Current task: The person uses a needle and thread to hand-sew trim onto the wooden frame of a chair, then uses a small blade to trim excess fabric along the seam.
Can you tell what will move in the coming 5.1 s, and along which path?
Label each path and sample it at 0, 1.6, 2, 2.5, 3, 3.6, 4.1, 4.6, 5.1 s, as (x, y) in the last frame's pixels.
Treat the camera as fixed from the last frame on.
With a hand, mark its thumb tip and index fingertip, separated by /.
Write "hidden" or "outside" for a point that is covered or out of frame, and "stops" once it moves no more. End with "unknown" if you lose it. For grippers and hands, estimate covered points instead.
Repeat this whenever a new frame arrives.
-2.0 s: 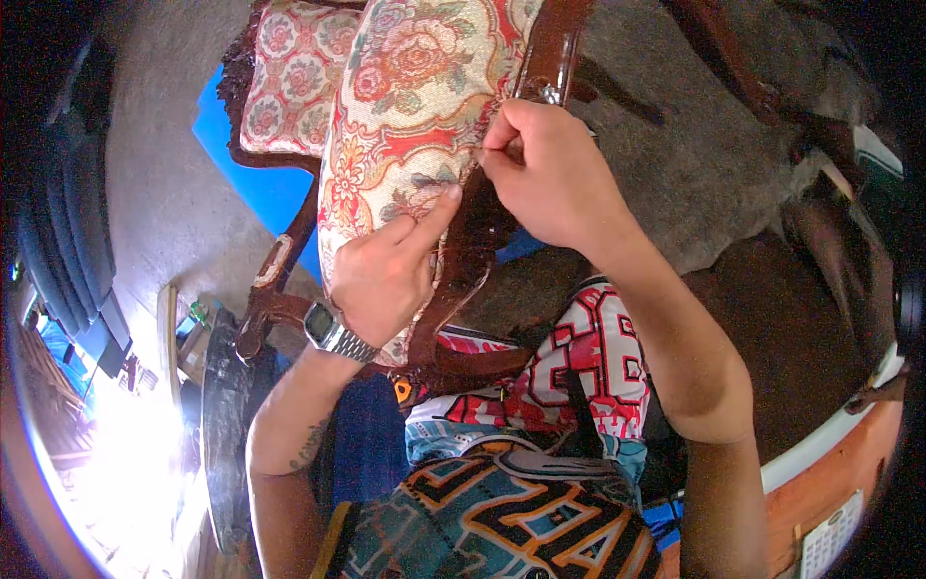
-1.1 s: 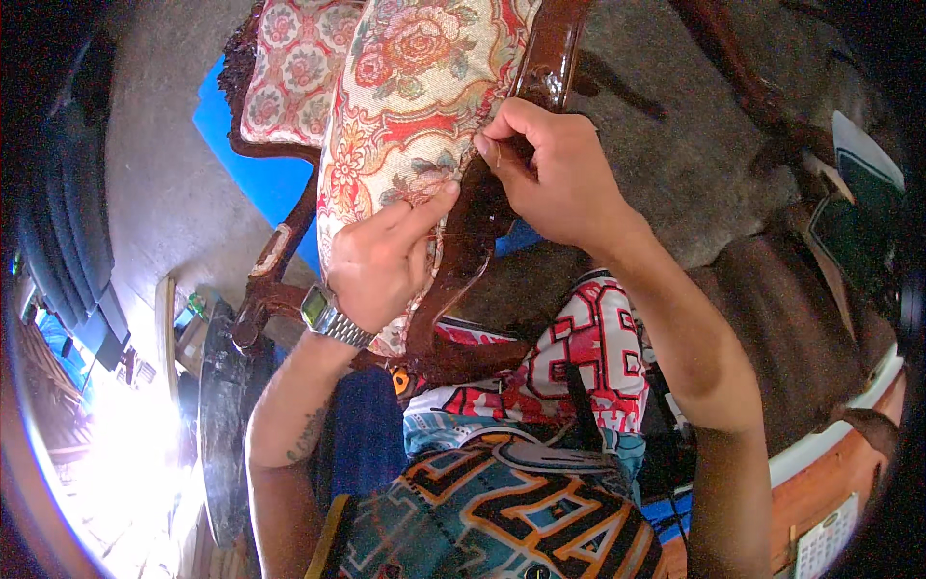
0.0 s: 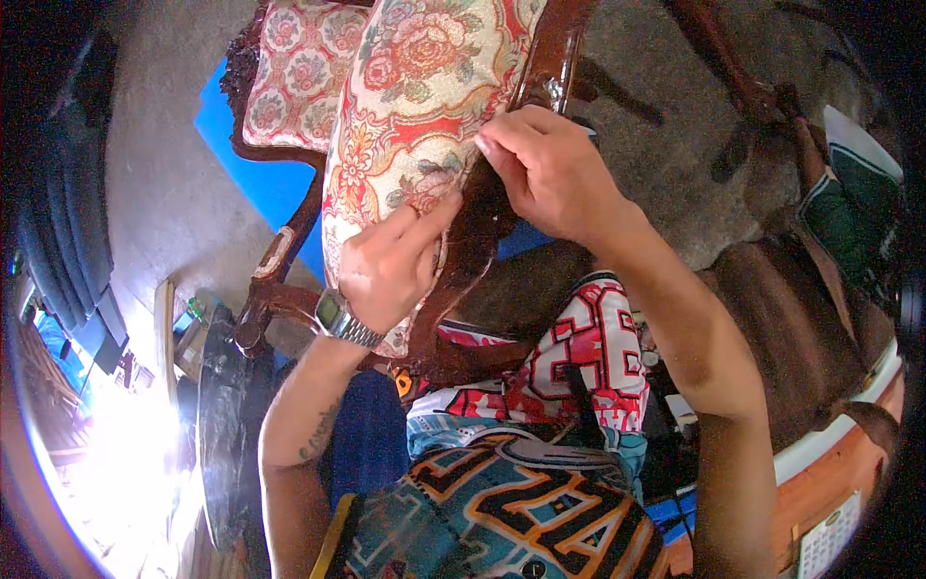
curved needle with thread: (476, 140) (443, 192) (440, 190) (447, 190) (481, 161) (792, 313) (723, 333) (625, 141) (522, 0)
right hand: (483, 148)/(492, 136) (450, 197)/(457, 193) (455, 200)/(451, 197) (471, 200)/(457, 196) (478, 165)/(466, 192) (796, 324)/(775, 363) (719, 336)/(711, 355) (635, 131)/(614, 163) (519, 7)/(535, 5)

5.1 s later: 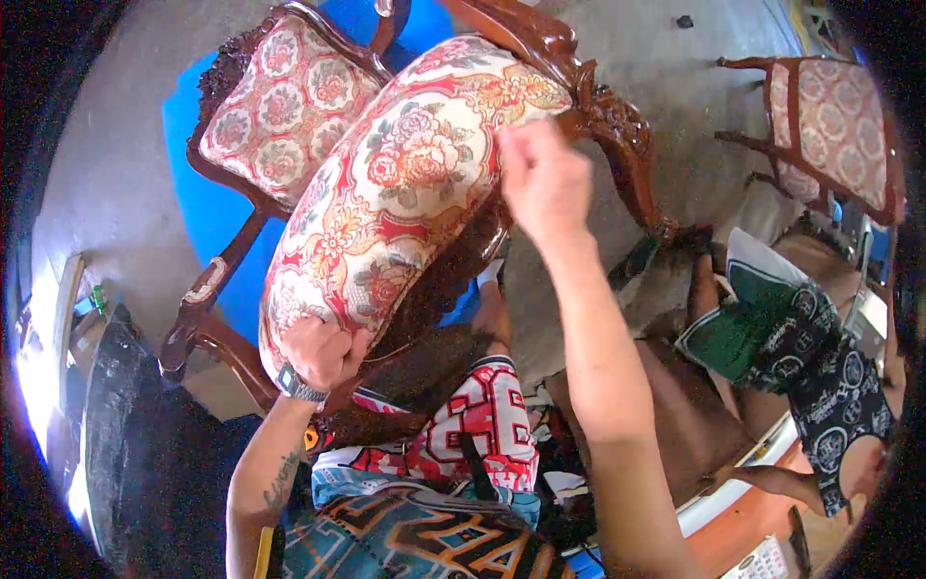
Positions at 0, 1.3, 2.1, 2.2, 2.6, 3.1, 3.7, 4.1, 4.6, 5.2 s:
curved needle with thread: (503, 130) hidden (481, 224) (481, 224) (481, 224) (481, 224) (481, 224) (472, 222) (471, 223) (479, 230)
red-handled pliers: outside outside outside outside (657, 16) (620, 280) (502, 255) (507, 250) (507, 248) (512, 254)
left hand: (360, 329)/(339, 353) (373, 344)/(354, 353) (359, 365)/(344, 368) (359, 365)/(345, 366) (366, 356)/(343, 371) (424, 314)/(404, 318) (482, 173)/(427, 163) (491, 161)/(441, 151) stops
right hand: (502, 142)/(515, 144) (471, 292)/(469, 242) outside outside (650, 7)/(650, 9) (620, 297)/(624, 276) (530, 301)/(522, 261) (528, 303)/(538, 263) (548, 293)/(537, 259) (547, 299)/(542, 268)

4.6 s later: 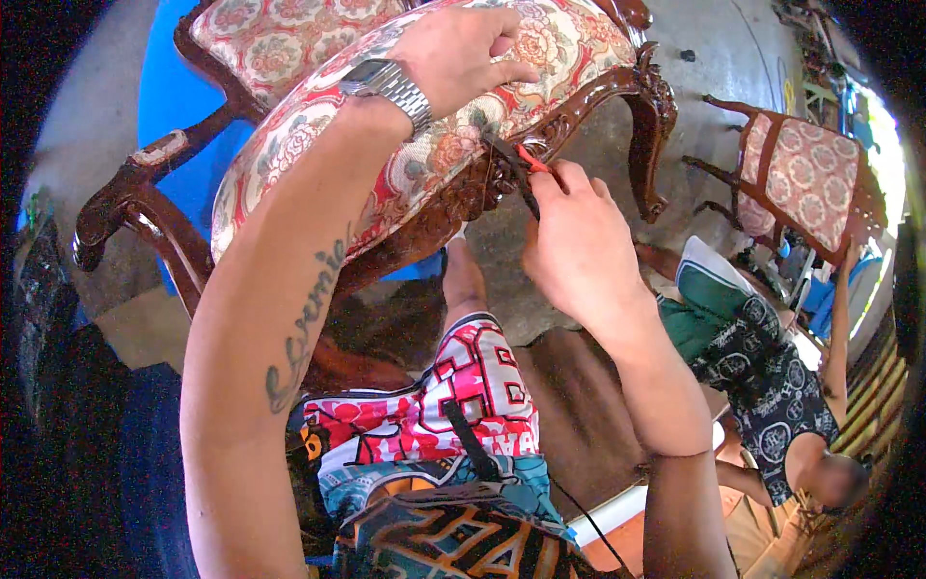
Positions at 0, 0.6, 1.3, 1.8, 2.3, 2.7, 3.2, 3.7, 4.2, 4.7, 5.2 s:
curved needle with thread: (485, 133) (490, 143) (474, 134) (458, 133) hidden hidden hidden hidden hidden hidden hidden
red-handled pliers: (519, 165) (522, 175) (505, 174) (487, 164) (574, 267) (701, 207) outside outside hidden hidden hidden
left hand: (531, 71)/(480, 52) (533, 74)/(478, 55) (522, 76)/(466, 56) (515, 72)/(453, 57) (517, 72)/(447, 52) (345, 145)/(298, 172) (284, 184)/(254, 211) (274, 208)/(250, 231) (333, 132)/(310, 154) (396, 274)/(377, 270) (365, 293)/(348, 273)
right hand: (550, 224)/(544, 187) (546, 232)/(545, 199) (488, 199)/(500, 188) (478, 193)/(498, 185) (558, 273)/(558, 265) (697, 217)/(676, 209) outside outside (691, 209)/(687, 196) (431, 280)/(409, 285) (510, 56)/(518, 54)

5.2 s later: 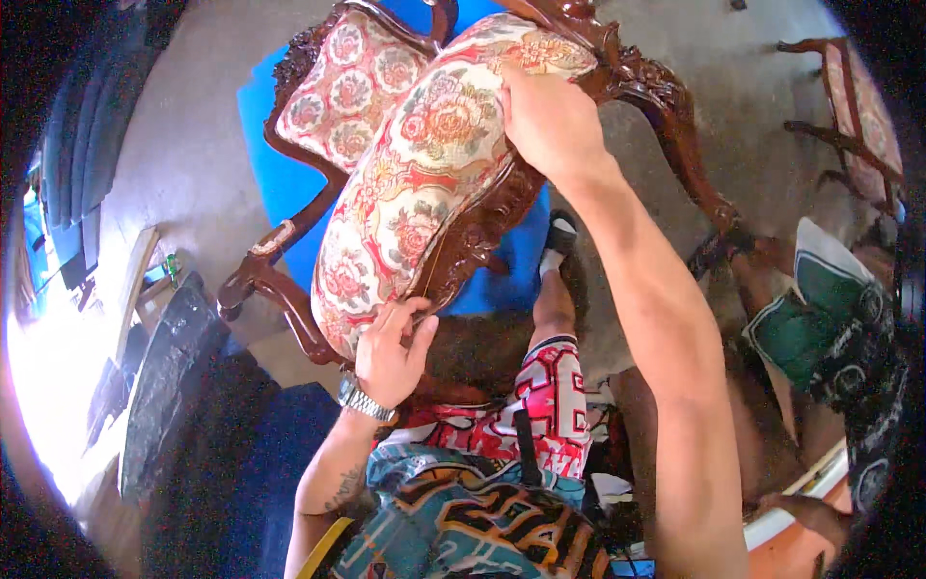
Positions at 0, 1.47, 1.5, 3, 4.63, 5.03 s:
curved needle with thread: hidden (451, 206) (452, 207) (467, 213) (672, 383) (672, 389)
left hand: (431, 320)/(420, 306) (374, 274)/(342, 308) (373, 272)/(342, 307) (431, 361)/(393, 311) (479, 369)/(473, 329) (368, 296)/(362, 314)
right hand: (501, 100)/(512, 92) (461, 214)/(470, 214) (461, 213)/(470, 213) (461, 228)/(464, 210) (673, 398)/(657, 425) (684, 390)/(673, 411)

